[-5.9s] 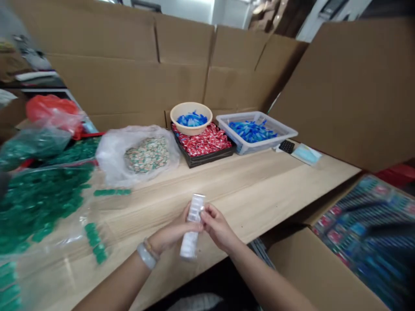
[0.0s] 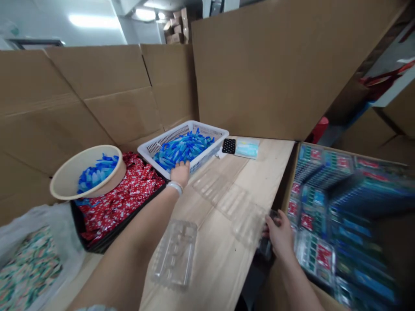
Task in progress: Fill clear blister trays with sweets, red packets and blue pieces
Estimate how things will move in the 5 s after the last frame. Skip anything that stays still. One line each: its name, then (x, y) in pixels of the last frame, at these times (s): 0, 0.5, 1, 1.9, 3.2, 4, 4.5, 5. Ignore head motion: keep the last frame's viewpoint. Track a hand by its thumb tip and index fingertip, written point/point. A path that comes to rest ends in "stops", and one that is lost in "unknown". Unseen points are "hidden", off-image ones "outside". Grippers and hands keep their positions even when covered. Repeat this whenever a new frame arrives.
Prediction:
stack of clear blister trays: (175, 253) (175, 253) (173, 260) (153, 288) (154, 302) (219, 295) (225, 269) hidden
clear blister tray: (252, 224) (251, 214) (253, 219) (253, 219) (253, 219) (253, 219) (253, 219) hidden
left hand: (185, 169)/(188, 164) (185, 193)/(184, 178) (161, 269)/(156, 249) (149, 285)/(147, 267) (151, 300)/(152, 276) outside (200, 226)/(192, 214) outside
right hand: (266, 215)/(279, 210) (264, 203)/(275, 199) (178, 263)/(181, 247) (142, 274)/(151, 272) (143, 282)/(152, 281) (250, 269)/(247, 260) (223, 298)/(222, 262) outside/(157, 310)

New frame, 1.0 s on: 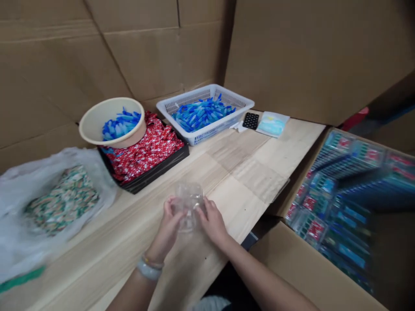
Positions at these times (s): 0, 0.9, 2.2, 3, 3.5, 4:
stack of clear blister trays: (189, 206) (174, 221) (176, 230) (226, 235) (232, 220) hidden
left hand: (185, 208)/(178, 195) (176, 216)/(172, 205) (179, 225)/(177, 212) (256, 271)/(254, 261) (218, 185)/(209, 175) (92, 298)/(92, 271)
right hand: (197, 207)/(199, 197) (171, 207)/(176, 209) (173, 213)/(179, 214) (261, 220)/(258, 215) (231, 236)/(234, 214) (174, 241)/(180, 234)

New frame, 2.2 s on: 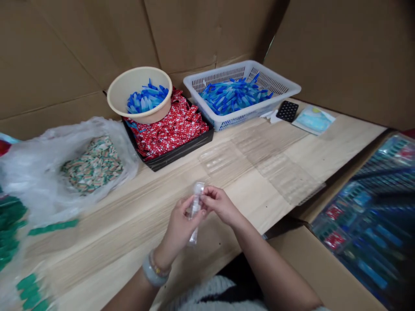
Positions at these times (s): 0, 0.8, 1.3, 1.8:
stack of clear blister trays: (195, 212) (244, 226) (251, 213) hidden
left hand: (203, 209)/(200, 196) (279, 269)/(277, 258) (244, 176)/(234, 164) (124, 257)/(123, 234)
right hand: (199, 196)/(204, 199) (292, 221)/(286, 215) (250, 229)/(257, 208) (196, 223)/(200, 217)

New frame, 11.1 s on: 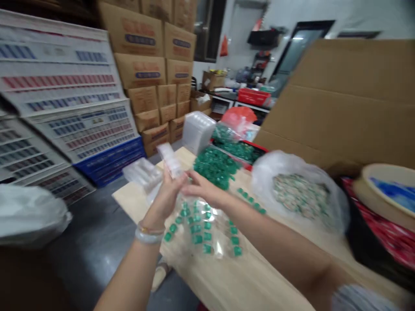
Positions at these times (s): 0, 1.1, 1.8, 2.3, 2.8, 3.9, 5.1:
stack of clear blister trays: (171, 162) outside outside outside outside outside outside
clear blister tray: hidden hidden hidden hidden outside (395, 300) (395, 300)
left hand: (182, 176)/(174, 164) outside outside/(328, 303) outside/(344, 293) outside/(388, 289) outside outside
right hand: (180, 190)/(180, 179) outside outside outside outside outside unknown

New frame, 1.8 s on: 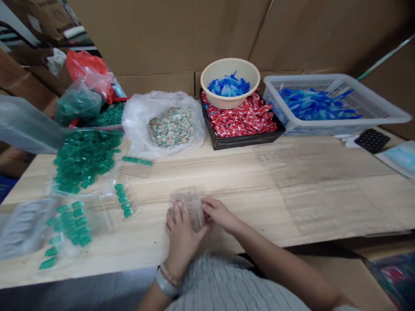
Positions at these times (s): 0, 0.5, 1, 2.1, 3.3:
stack of clear blister trays: (188, 210) (188, 210) (190, 189) (203, 216) (255, 173)
clear blister tray: hidden hidden (247, 177) (238, 157) (238, 157)
clear blister tray: hidden hidden hidden (252, 207) (275, 221)
left hand: (203, 221)/(182, 200) (196, 209)/(187, 187) (200, 186)/(196, 169) (213, 219)/(209, 189) (276, 188)/(271, 162)
right hand: (202, 205)/(202, 206) (195, 201)/(197, 202) (256, 187)/(259, 191) (272, 215)/(273, 220) (343, 191)/(361, 184)

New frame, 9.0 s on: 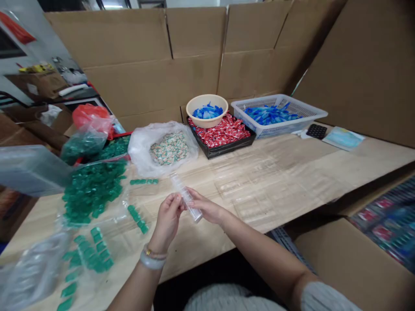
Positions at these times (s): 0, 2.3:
right hand: (185, 205)/(180, 189) (247, 212)/(245, 197)

